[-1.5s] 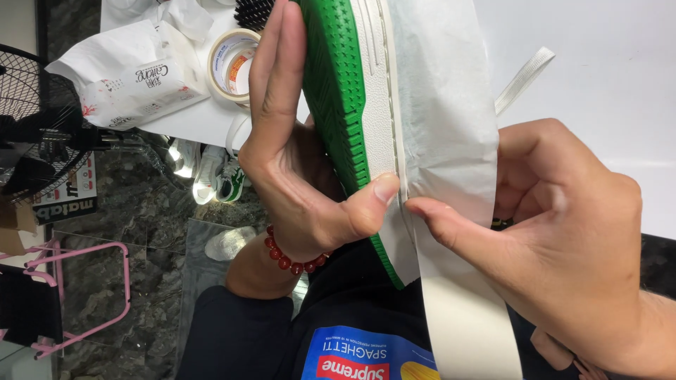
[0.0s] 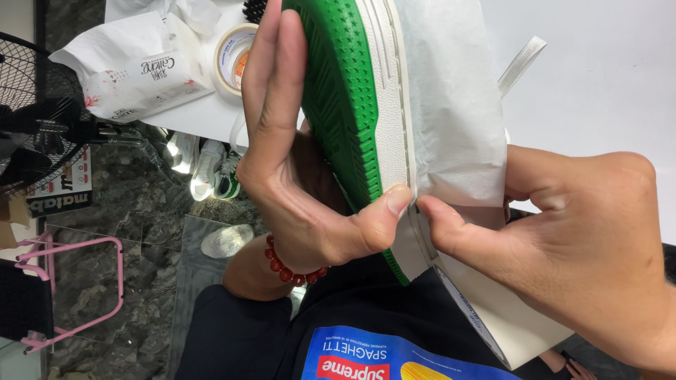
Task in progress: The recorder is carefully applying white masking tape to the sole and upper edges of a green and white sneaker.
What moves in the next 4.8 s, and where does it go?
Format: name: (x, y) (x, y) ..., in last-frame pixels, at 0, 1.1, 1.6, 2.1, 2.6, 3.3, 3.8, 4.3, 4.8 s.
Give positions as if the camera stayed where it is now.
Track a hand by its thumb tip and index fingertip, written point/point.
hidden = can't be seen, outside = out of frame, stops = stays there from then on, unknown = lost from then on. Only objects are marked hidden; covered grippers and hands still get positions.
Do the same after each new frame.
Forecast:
green and white sneaker: (386, 121) (387, 109) (378, 96) (379, 91) (369, 91) (391, 108) (408, 108) (399, 93) (401, 94)
wide roll of white masking tape: (505, 317) (501, 299) (471, 293) (445, 298) (424, 297) (429, 315) (431, 287) (402, 282) (407, 284)
left hand: (394, 189)/(286, 21) (403, 185)/(282, 17) (395, 171)/(257, 16) (382, 159)/(247, 1) (353, 151)/outside (357, 160)/outside (385, 164)/(310, 6) (385, 157)/(309, 31) (395, 161)/(351, 60)
right hand: (426, 210)/(451, 177) (437, 194)/(436, 170) (425, 191)/(445, 151) (429, 198)/(429, 161) (426, 196)/(449, 181) (416, 208)/(465, 169) (419, 188)/(441, 165) (414, 194)/(442, 178) (398, 193)/(434, 181)

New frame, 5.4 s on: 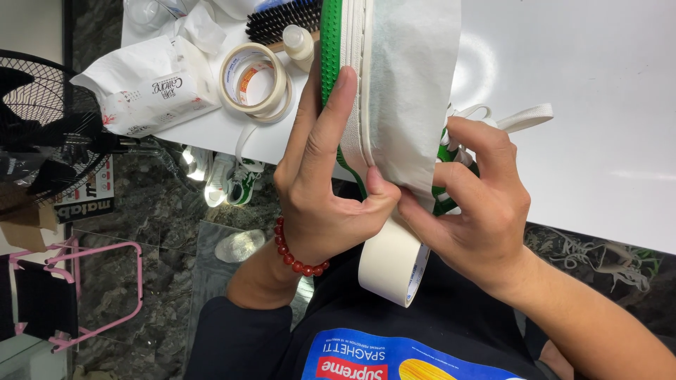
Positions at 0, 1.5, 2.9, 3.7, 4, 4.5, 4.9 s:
green and white sneaker: (389, 95) (387, 92) (417, 72) (423, 78) (421, 81) (409, 97) (401, 93)
wide roll of white masking tape: (394, 264) (396, 248) (441, 233) (459, 231) (459, 234) (458, 225) (462, 224)
left hand: (375, 162)/(345, 77) (358, 85)/(329, 17) (402, 123)/outside (422, 121)/(336, 5) (425, 127)/(337, 2) (425, 124)/(335, 37) (418, 125)/(311, 30)
right hand: (393, 186)/(419, 175) (402, 188)/(424, 175) (431, 150)/(443, 102) (443, 141)/(467, 128) (435, 144)/(458, 115) (436, 137)/(485, 52) (439, 145)/(474, 94)

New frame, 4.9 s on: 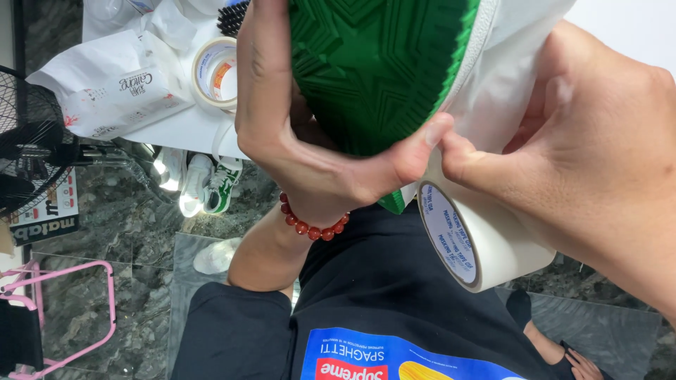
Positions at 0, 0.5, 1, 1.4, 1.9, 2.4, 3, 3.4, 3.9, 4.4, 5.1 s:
green and white sneaker: (401, 74) (386, 58) (379, 59) (359, 57) (358, 50) (368, 64) (374, 70) (367, 70) (382, 48) (372, 37) (374, 40)
wide roll of white masking tape: (484, 234) (451, 238) (487, 215) (477, 229) (484, 218) (494, 245) (448, 279) (403, 279) (442, 237) (476, 212) (482, 231)
left hand: (424, 115)/outside (383, 103)/outside (412, 111)/outside (375, 105)/outside (386, 105)/outside (388, 137)/outside (383, 164)/outside (372, 160)/outside (423, 138)/outside (409, 143)/outside (419, 139)/outside
right hand: (447, 139)/(489, 73) (442, 147)/(438, 114) (451, 133)/(464, 149) (434, 141)/(469, 174) (432, 127)/(485, 140) (436, 123)/(525, 27) (412, 163)/(505, 91) (431, 179)/(474, 123) (435, 140)/(468, 77) (434, 131)/(436, 84) (439, 124)/(508, 113)

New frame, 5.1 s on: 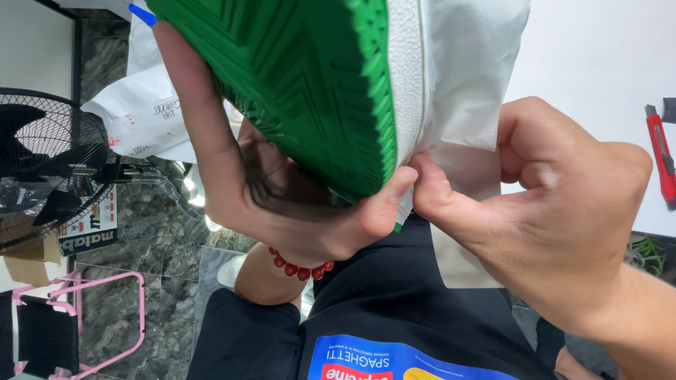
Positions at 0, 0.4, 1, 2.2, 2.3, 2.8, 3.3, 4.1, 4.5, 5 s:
green and white sneaker: (354, 90) (341, 93) (343, 94) (327, 88) (329, 88) (348, 90) (336, 93) (355, 103) (346, 91) (339, 91)
wide roll of white masking tape: (467, 256) (477, 282) (468, 282) (452, 263) (448, 268) (441, 273) (435, 265) (422, 270) (429, 261) (451, 267)
left hand: (391, 175)/(159, 38) (376, 173)/(158, 41) (376, 160)/(164, 39) (355, 163)/(141, 47) (357, 158)/(149, 39) (377, 167)/(161, 44) (369, 161)/(164, 52) (383, 182)/(188, 51) (376, 189)/(152, 59) (366, 177)/(158, 52)
right hand: (423, 156)/(486, 145) (423, 180)/(450, 117) (423, 180)/(418, 141) (416, 179)/(432, 164) (417, 181)/(436, 169) (413, 183)/(440, 156) (407, 181)/(434, 151) (409, 185)/(438, 148) (412, 193)/(434, 145) (421, 190)/(430, 162)

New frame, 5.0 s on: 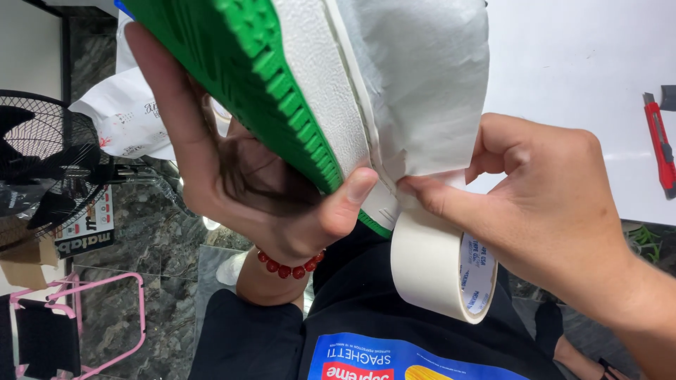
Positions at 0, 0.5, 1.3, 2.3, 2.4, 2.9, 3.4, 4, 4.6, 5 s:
green and white sneaker: (327, 90) (341, 92) (349, 98) (304, 94) (261, 83) (339, 89) (362, 86) (342, 58) (327, 57) (336, 61)
wide roll of white masking tape: (444, 266) (439, 269) (410, 286) (431, 261) (424, 228) (418, 186) (418, 186) (401, 191) (431, 236) (428, 204)
left hand: (354, 177)/(141, 57) (363, 169)/(153, 32) (369, 170)/(179, 26) (246, 110)/(122, 13) (237, 106)/(125, 14) (349, 122)/(182, 17) (376, 197)/(126, 28) (392, 165)/(79, 38) (333, 101)/outside (340, 108)/outside
right hand: (416, 188)/(425, 159) (425, 195)/(442, 162) (419, 212)/(412, 182) (432, 223)/(416, 205) (428, 215)/(414, 201) (472, 189)/(466, 144) (424, 163)/(453, 126) (414, 153)/(442, 109) (423, 180)/(426, 167) (412, 160)/(431, 149)

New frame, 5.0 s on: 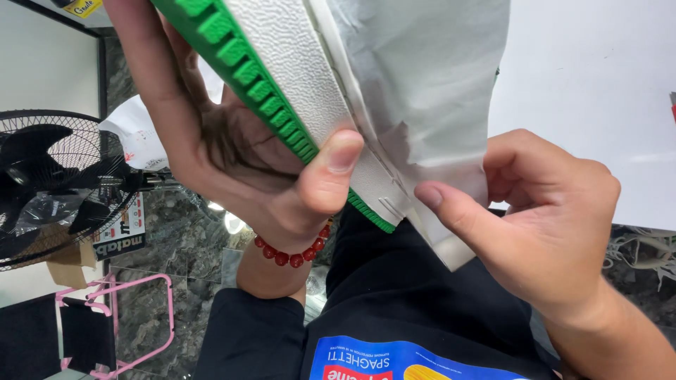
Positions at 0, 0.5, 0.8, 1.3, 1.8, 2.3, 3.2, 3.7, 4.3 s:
green and white sneaker: (343, 90) (355, 95) (360, 94) (332, 99) (344, 95) (334, 96) (351, 97) (377, 102) (380, 87)
wide roll of white masking tape: (449, 241) (453, 234) (448, 230) (457, 251) (450, 252) (444, 253) (457, 241) (464, 254) (459, 253)
left hand: (348, 143)/(133, 22) (355, 151)/(156, 29) (359, 150)/(160, 24) (352, 175)/(154, 36) (354, 158)/(170, 50) (341, 164)/(153, 41) (314, 121)/(171, 21) (354, 122)/(230, 11) (411, 144)/(277, 42)
right hand: (430, 188)/(451, 175) (432, 180)/(474, 192) (434, 188)/(477, 197) (436, 210)/(464, 196) (430, 192)/(463, 180) (427, 197)/(460, 197) (431, 196)/(470, 167) (431, 203)/(450, 180) (423, 193)/(437, 182)

